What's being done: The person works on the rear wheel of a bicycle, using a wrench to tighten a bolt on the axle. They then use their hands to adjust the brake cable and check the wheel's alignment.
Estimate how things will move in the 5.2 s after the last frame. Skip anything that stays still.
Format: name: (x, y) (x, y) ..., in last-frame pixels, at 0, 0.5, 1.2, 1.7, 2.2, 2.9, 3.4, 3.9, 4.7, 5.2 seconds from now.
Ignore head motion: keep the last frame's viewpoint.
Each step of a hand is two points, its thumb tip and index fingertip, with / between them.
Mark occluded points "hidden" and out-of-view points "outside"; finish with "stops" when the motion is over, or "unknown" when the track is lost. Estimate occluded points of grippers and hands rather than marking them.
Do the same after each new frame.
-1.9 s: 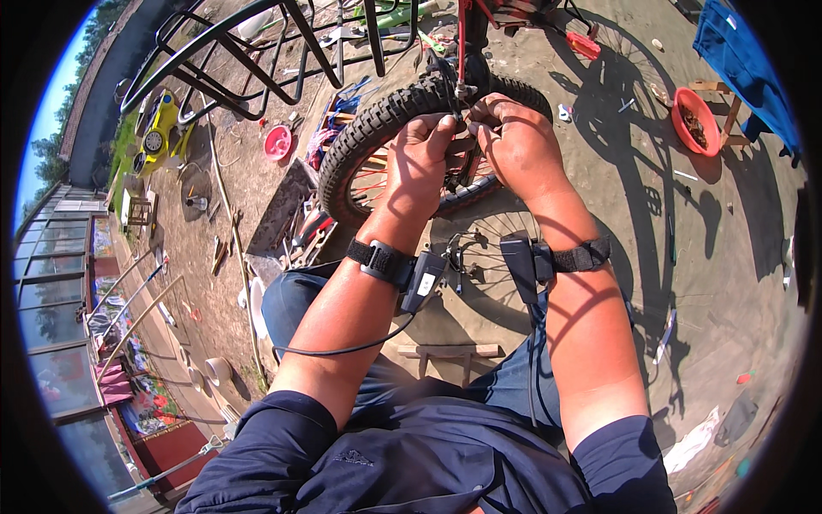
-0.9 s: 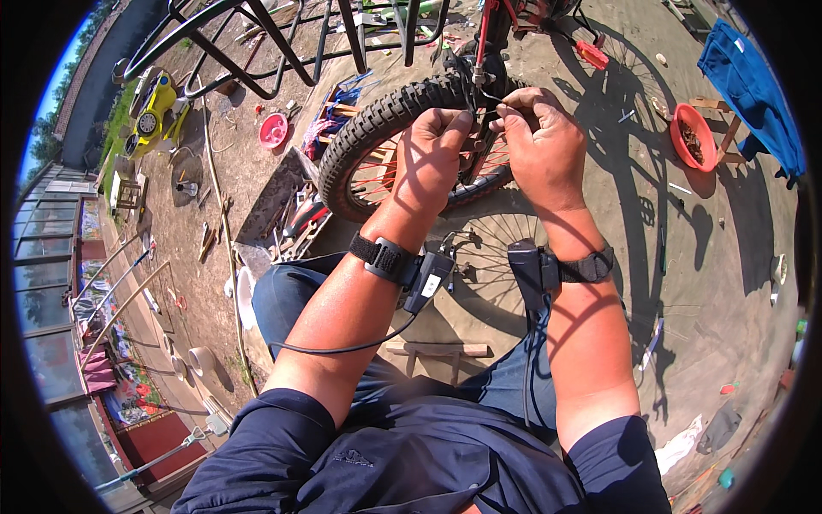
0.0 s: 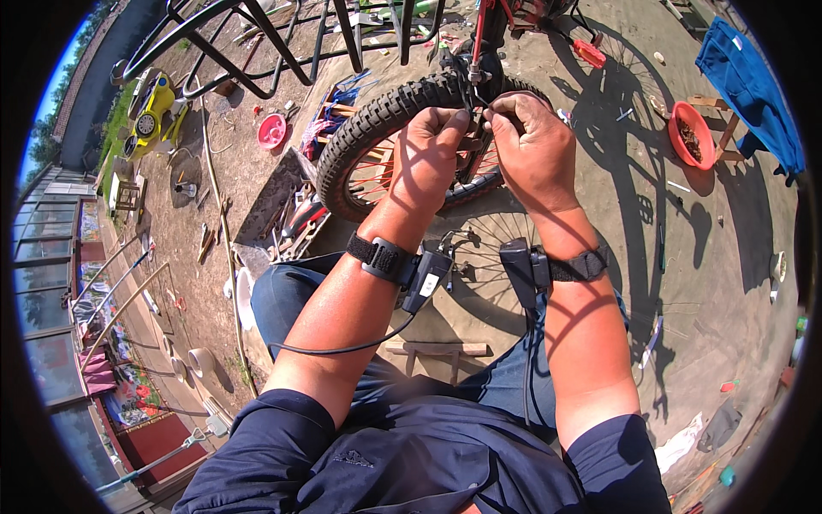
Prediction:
left hand: (466, 113)/(468, 119) (463, 114)/(469, 120) (464, 115)/(468, 120) (465, 115)/(471, 121) (467, 117)/(472, 121) (443, 117)/(400, 67) (462, 130)/(431, 84) (465, 127)/(433, 74) (466, 128)/(436, 95) (461, 133)/(432, 69)
right hand: (496, 115)/(496, 108) (487, 118)/(488, 109) (483, 115)/(485, 103) (481, 97)/(503, 92) (479, 95)/(500, 89) (488, 105)/(498, 88) (493, 110)/(515, 98) (487, 115)/(517, 96) stops

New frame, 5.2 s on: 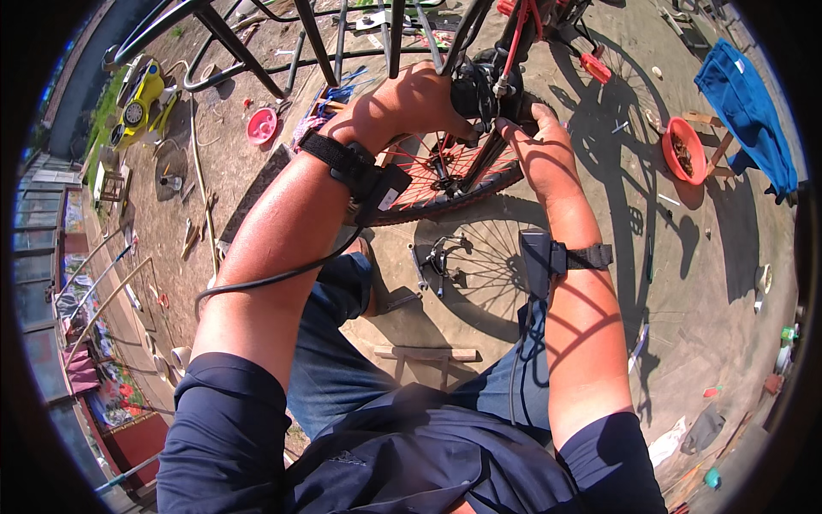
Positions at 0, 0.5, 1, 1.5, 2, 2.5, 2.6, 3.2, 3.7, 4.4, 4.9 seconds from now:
bicycle wheel with red spokes: (439, 159) (431, 159) (420, 157) (398, 162) (411, 162) (415, 164) (414, 164) (419, 169) (424, 166) (413, 172) (429, 162)
left hand: (469, 143)/(441, 74) (382, 147)/(364, 123) (291, 166)/(285, 156) (324, 185)/(302, 155) (382, 155)/(363, 114) (379, 144)/(367, 99) (377, 144)/(364, 98) (376, 141)/(355, 99) (382, 135)/(357, 101) (345, 145)/(317, 106) (284, 136)/(263, 117)
right hand: (495, 123)/(520, 106) (501, 118)/(515, 105) (512, 133)/(538, 113) (557, 125)/(569, 106) (556, 109)/(553, 97) (544, 102)/(547, 91) (539, 99)/(543, 89) (524, 102)/(540, 85) (523, 102)/(538, 80) (525, 106)/(535, 88) (560, 109)/(571, 92)

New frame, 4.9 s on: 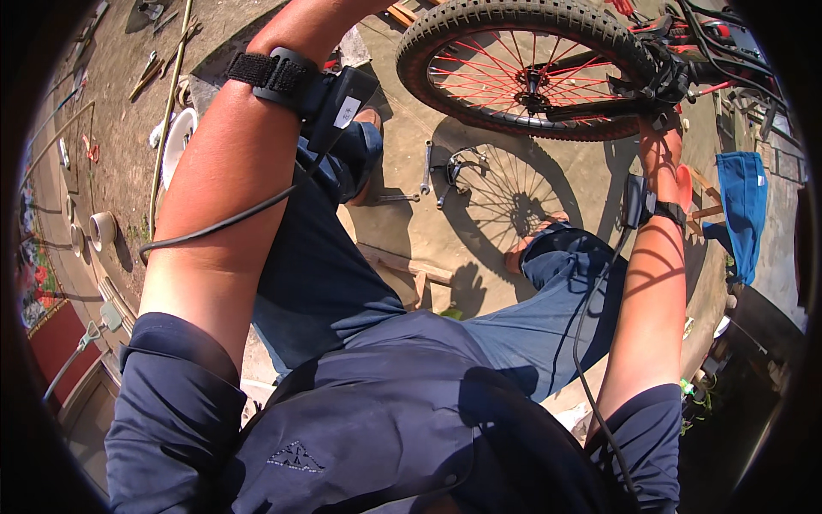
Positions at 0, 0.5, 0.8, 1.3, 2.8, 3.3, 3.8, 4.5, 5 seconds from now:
silver open-end wrench: (426, 167) (426, 167) (426, 167) (433, 174) (476, 156) (598, 171) (620, 151) (647, 84) (641, 74)
bicycle wheel with red spokes: (529, 76) (518, 74) (518, 74) (518, 74) (541, 68) (555, 73) stops
left hand: outside outside outside (193, 46)/(185, 27) (444, 55)/(429, 47) (590, 174)/(580, 178) (639, 146)/(641, 140) (634, 40)/(634, 27) (639, 49)/(634, 27)
right hand: (647, 110)/(657, 104) (512, 180)/(514, 181) (446, 193)/(448, 190) (424, 204)/(427, 208) (508, 151)/(504, 148) (639, 182)/(632, 171) (641, 171)/(633, 155) (661, 97)/(648, 92) (654, 89)/(651, 78)

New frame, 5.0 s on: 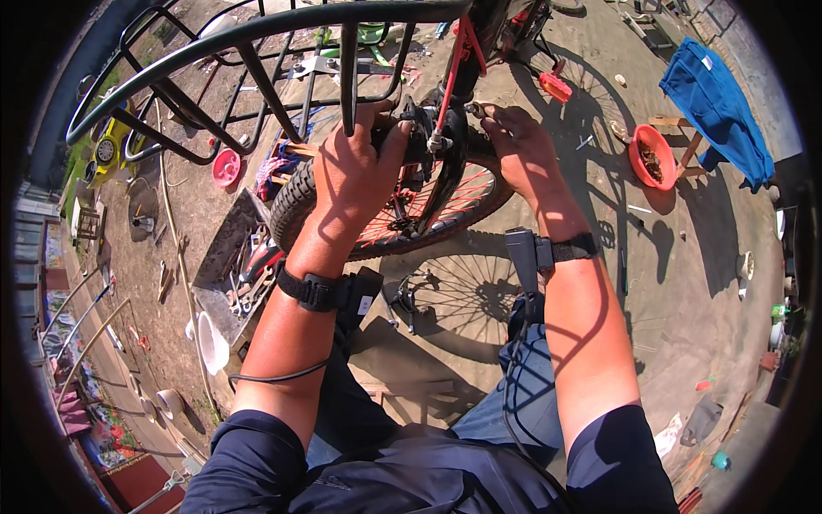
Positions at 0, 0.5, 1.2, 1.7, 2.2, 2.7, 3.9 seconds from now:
silver open-end wrench: (480, 112) (478, 111) (480, 116) (495, 139) (503, 88) (489, 90) (491, 111)
left hand: (404, 126)/(388, 108) (406, 126)/(390, 107) (408, 128)/(387, 108) (406, 128)/(387, 107) (406, 130)/(387, 108) (409, 131)/(389, 105) (418, 137)/(394, 102)
right hand: (488, 122)/(484, 111) (484, 123)/(477, 109) (484, 123)/(481, 114) (506, 169)/(504, 139) (544, 65)/(525, 70) (506, 68)/(494, 61) (496, 98)/(502, 112)

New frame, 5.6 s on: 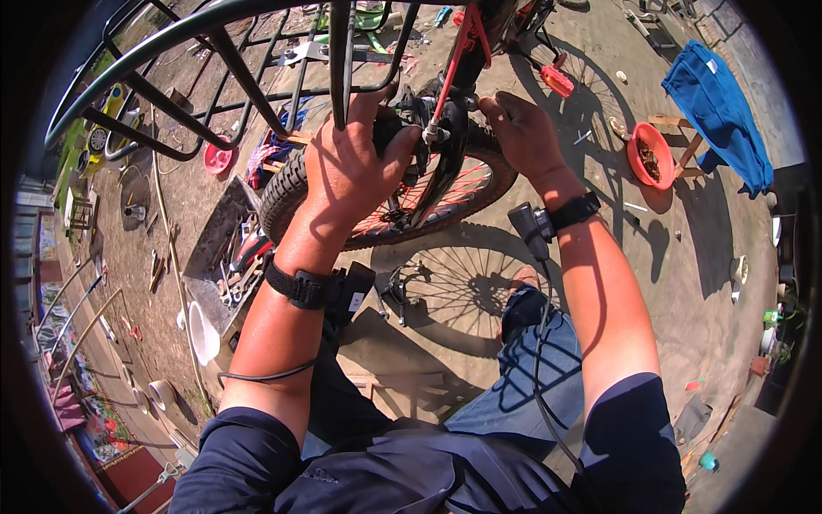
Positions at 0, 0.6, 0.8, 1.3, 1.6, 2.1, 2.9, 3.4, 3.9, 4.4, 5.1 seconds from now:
silver open-end wrench: (479, 104) (483, 113) (479, 115) (494, 122) (518, 137) (493, 118) (487, 123) (480, 127) (481, 126) (481, 128) (501, 78)
right hand: (480, 103)/(495, 119) (482, 113)/(491, 120) (480, 118)/(487, 124) (504, 149)/(490, 139) (527, 159)/(509, 134) (500, 130)/(491, 113) (495, 134)/(486, 122) (490, 141)/(476, 124) (486, 144)/(483, 144) (480, 143)/(476, 125) (529, 54)/(515, 56)

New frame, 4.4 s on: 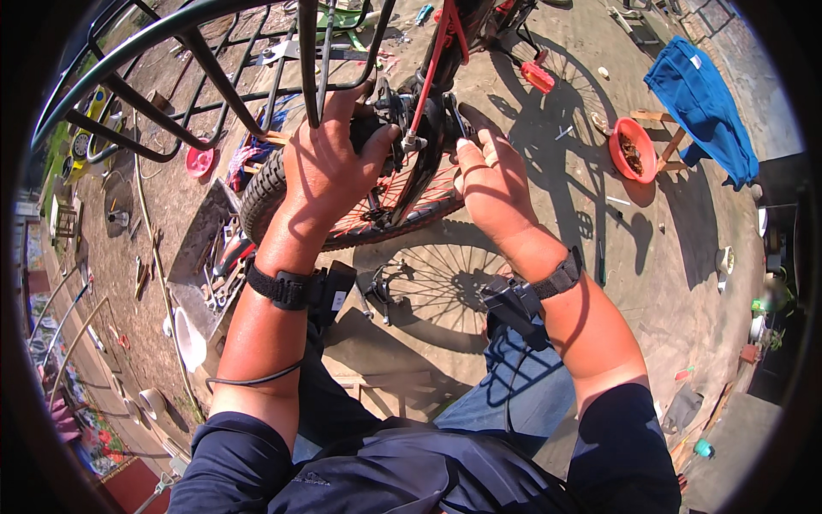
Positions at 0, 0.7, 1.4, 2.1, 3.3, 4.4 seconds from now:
silver open-end wrench: (461, 125) (481, 74) (461, 88) (475, 114) (485, 77) (472, 103)
right hand: (461, 140)/(456, 122) (510, 50)/(496, 52) (476, 59)/(469, 75) (484, 110)/(489, 117) (534, 48)/(516, 55) (472, 89)/(482, 107)

